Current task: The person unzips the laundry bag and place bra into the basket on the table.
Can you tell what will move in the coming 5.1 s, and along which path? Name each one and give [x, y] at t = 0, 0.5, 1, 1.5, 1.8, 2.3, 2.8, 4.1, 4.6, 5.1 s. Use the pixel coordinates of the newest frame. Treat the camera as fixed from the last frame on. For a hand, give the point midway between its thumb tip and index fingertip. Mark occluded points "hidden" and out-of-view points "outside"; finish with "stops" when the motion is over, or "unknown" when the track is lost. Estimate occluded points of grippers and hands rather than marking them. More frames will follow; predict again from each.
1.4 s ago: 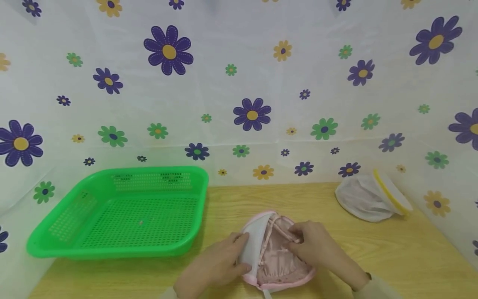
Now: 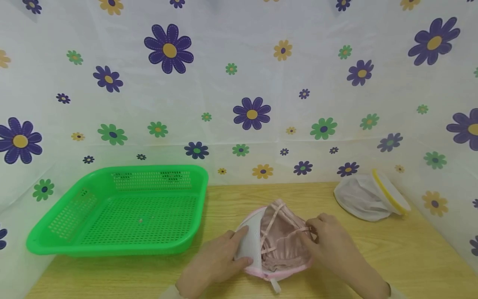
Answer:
pale pink bra: [285, 238] [283, 237] [283, 235] [287, 224] [293, 213] [307, 196] [314, 192] [297, 198] [290, 197] [291, 198]
white mesh laundry bag with pink trim: [259, 248] [259, 248] [259, 248] [262, 252] [268, 250] [270, 244] [265, 245] stops
left hand: [241, 238] [243, 242] [241, 243] [241, 244] [241, 245] [239, 247] [235, 250] stops
right hand: [290, 227] [294, 236] [290, 226] [297, 219] [301, 211] [315, 198] [318, 196] [300, 200] [293, 203] [296, 201]

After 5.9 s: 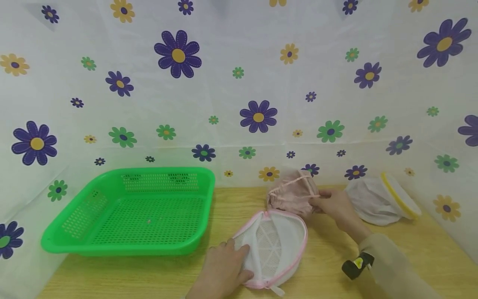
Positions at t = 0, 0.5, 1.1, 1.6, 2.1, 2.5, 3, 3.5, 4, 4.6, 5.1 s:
pale pink bra: [293, 194] [263, 175] [201, 182] [173, 203] [177, 216] stops
white mesh laundry bag with pink trim: [270, 249] [269, 250] [266, 251] [263, 263] [263, 262] [266, 253] [266, 234] [274, 232] [279, 230] [285, 228] [281, 219]
left hand: [241, 255] [241, 255] [241, 255] [238, 255] [240, 256] [241, 256] [244, 249] [243, 254] [255, 256] [262, 249] [247, 240]
right hand: [300, 194] [272, 174] [217, 177] [187, 190] [199, 190] [222, 199] [264, 245] [276, 254] [275, 247] [275, 237] [273, 226]

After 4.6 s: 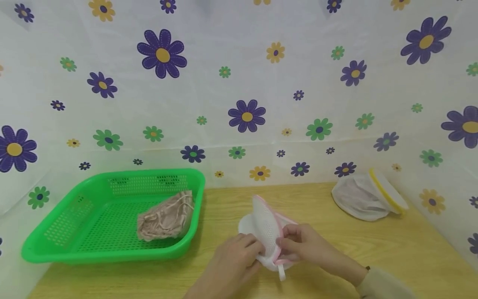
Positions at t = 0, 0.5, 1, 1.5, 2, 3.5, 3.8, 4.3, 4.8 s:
white mesh laundry bag with pink trim: [269, 230] [266, 221] [257, 209] [254, 195] stops
white mesh laundry bag with yellow trim: [369, 195] [369, 195] [369, 195] [362, 198] [358, 208] [285, 254] [257, 255] [257, 255] [256, 264]
left hand: [253, 250] [238, 241] [177, 241] [151, 246] [153, 245] [152, 246] [153, 243] [160, 246] [162, 248]
right hand: [266, 237] [265, 226] [277, 201] [356, 184] [350, 205] [276, 256] [262, 249] [261, 230] [271, 250]

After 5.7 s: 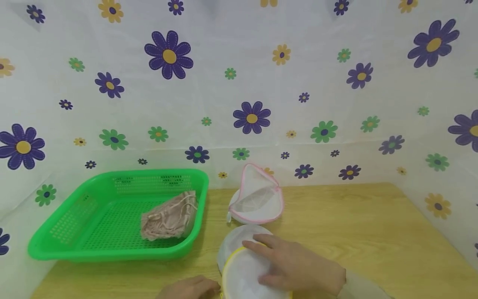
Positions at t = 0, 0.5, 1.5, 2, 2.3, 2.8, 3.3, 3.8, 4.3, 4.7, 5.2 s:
white mesh laundry bag with pink trim: [257, 197] [257, 197] [261, 199] [281, 201] [307, 198] [351, 192] stops
white mesh laundry bag with yellow trim: [252, 266] [253, 267] [268, 266] [267, 266] [267, 261] [269, 259] [270, 261] [272, 262] [271, 258] stops
left hand: [211, 291] [212, 287] [251, 262] [252, 264] [252, 260] [251, 257] [251, 256] [251, 252] [251, 249] stops
right hand: [242, 253] [244, 253] [257, 232] [290, 218] unknown

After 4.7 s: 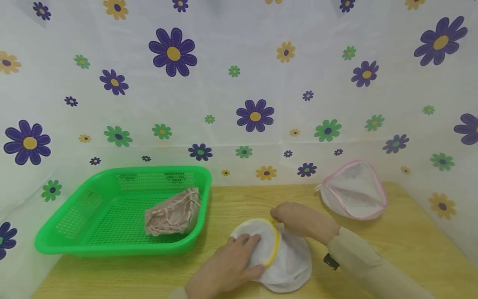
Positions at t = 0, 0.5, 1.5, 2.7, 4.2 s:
right hand: [272, 220] [274, 221] [277, 225] [276, 227] [280, 232]

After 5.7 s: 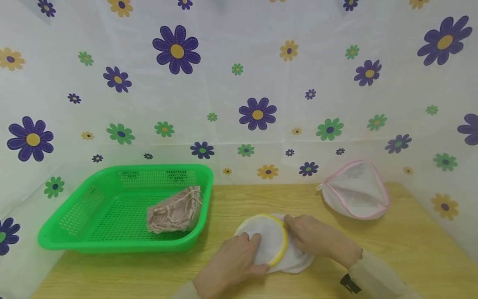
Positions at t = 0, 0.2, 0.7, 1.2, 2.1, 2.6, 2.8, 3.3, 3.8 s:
right hand: [279, 226] [280, 227] [283, 230] [283, 231] [284, 236] stops

